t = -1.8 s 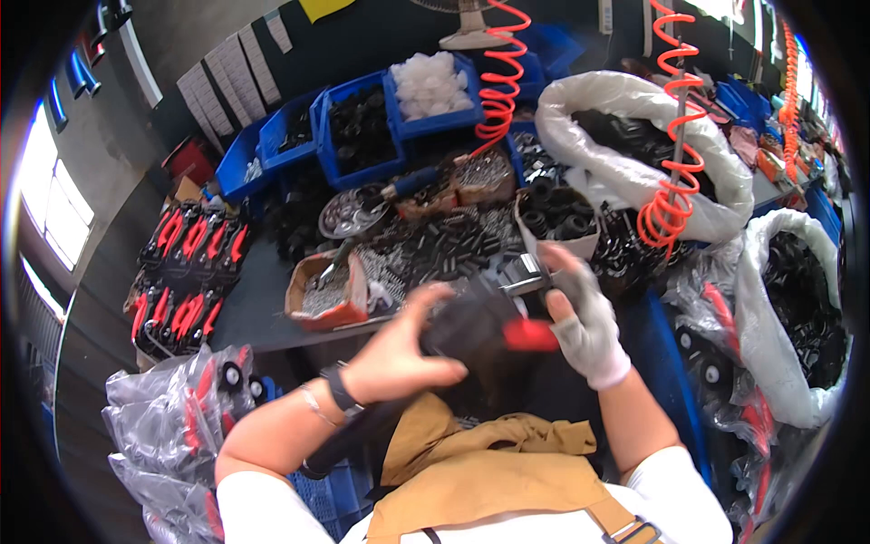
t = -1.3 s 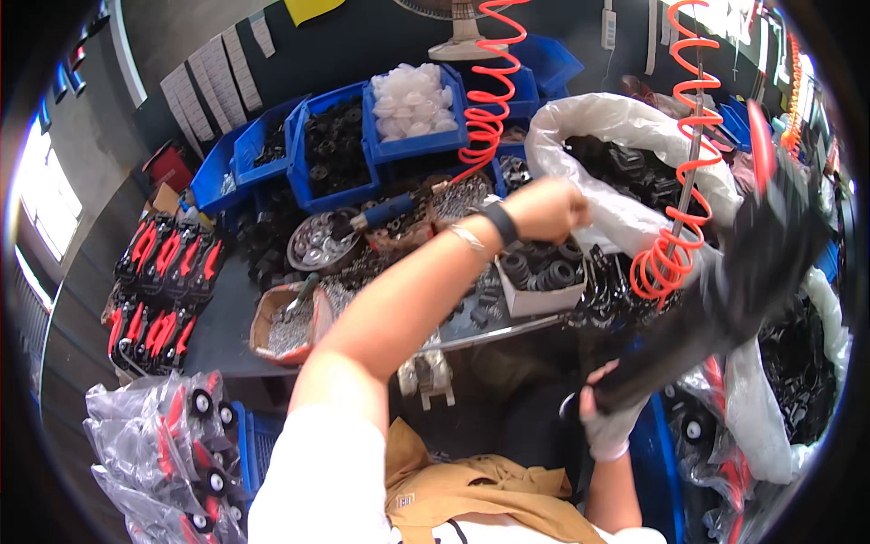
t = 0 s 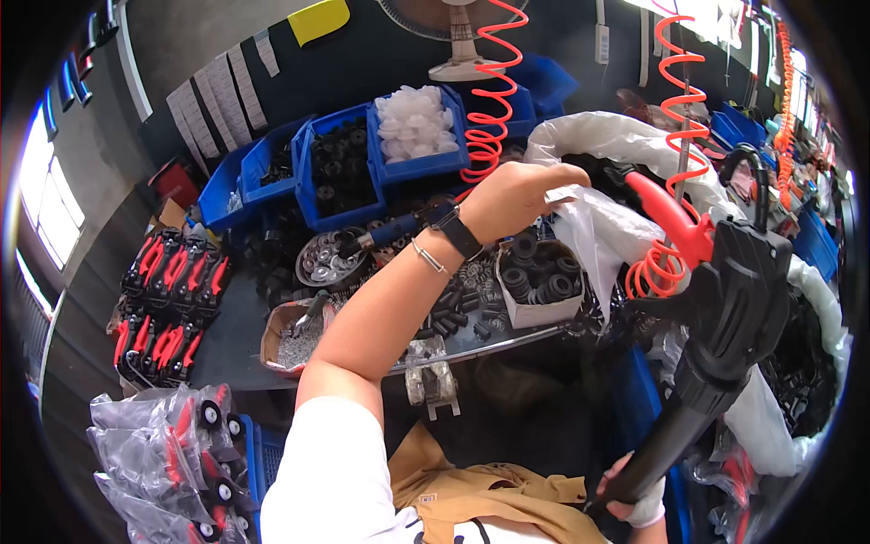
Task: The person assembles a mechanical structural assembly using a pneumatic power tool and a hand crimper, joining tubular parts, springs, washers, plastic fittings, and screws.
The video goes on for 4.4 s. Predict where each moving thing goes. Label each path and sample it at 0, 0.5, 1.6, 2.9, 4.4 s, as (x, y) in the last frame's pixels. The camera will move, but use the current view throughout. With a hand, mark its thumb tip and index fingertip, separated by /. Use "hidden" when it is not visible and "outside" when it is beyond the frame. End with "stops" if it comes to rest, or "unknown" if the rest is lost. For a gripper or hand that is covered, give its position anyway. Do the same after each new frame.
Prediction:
black tubular caulking gun with red handle: (718, 340) (643, 356) (556, 342) outside hidden
clear plastic sleeve bag: (601, 234) (547, 239) (574, 298) (192, 542) hidden
left hand: (564, 206)/(579, 188) (533, 191)/(592, 139) (516, 495)/(508, 490) unknown
right hand: (605, 505)/(620, 469) (626, 534)/(656, 468) (641, 439)/(625, 393) (342, 417)/(342, 402) (430, 446)/(429, 438)

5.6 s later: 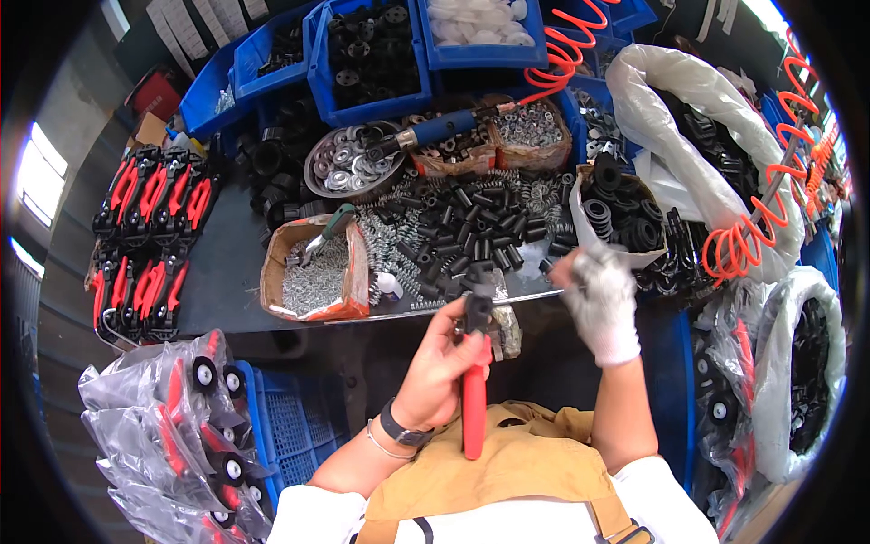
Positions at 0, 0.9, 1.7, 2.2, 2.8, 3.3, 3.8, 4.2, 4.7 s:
black gun grip with red handle: (474, 354) (504, 360) (494, 316) (512, 339) (517, 416) (524, 422) (525, 339) (498, 346) (516, 328)
small steel coil spring: (578, 269) (518, 314) (479, 301) (506, 297) hidden hidden hidden hidden hidden
flat silver metal release plate: hidden hidden hidden (546, 322) (554, 405) (561, 397) (471, 276) (474, 289) (520, 271)
long steel rod: hidden hidden hidden hidden hidden hidden (696, 267) (679, 315) (574, 365)
left hand: (477, 339)/(474, 302) (499, 324)/(497, 301) (462, 311)/(484, 277) (490, 300)/(498, 277) (542, 430)/(560, 353) (555, 411)/(563, 362) (469, 285)/(484, 251) (475, 302)/(481, 264) (519, 296)/(514, 259)
right hand: (562, 280)/(569, 274) (527, 337)/(524, 330) (594, 121)/(591, 118) (567, 366)/(565, 353) (571, 409)/(558, 387) (572, 411)/(563, 375) (692, 291)/(706, 290) (679, 339)/(693, 299) (623, 469)/(620, 458)

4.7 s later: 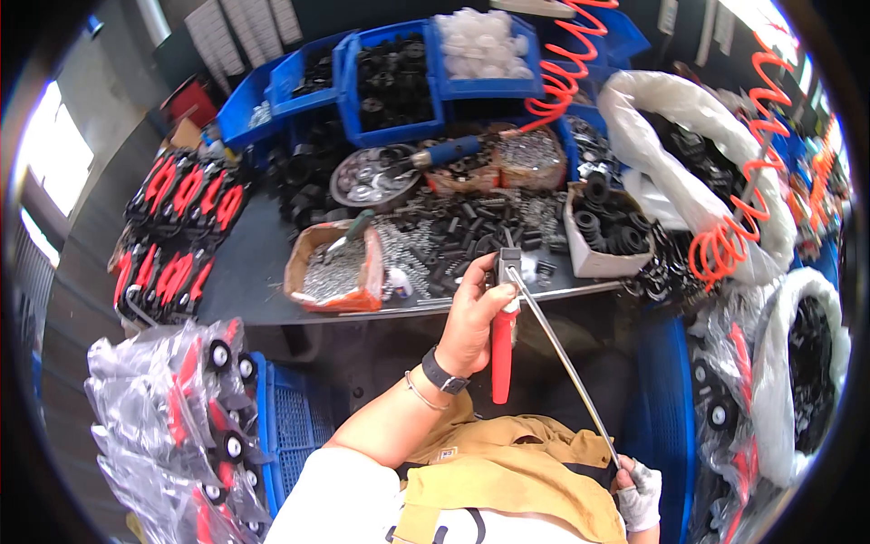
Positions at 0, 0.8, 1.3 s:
black gun grip with red handle: (504, 316) (321, 279) (367, 250)
flat silver metal release plate: (510, 268) (360, 287) hidden
long steel rod: (564, 360) (423, 346) (438, 360)
left hand: (508, 289)/(506, 260) (300, 297)/(324, 258) (405, 313)/(383, 253)
right hand: (618, 471)/(615, 462) (478, 170)/(483, 156) (483, 145)/(480, 138)

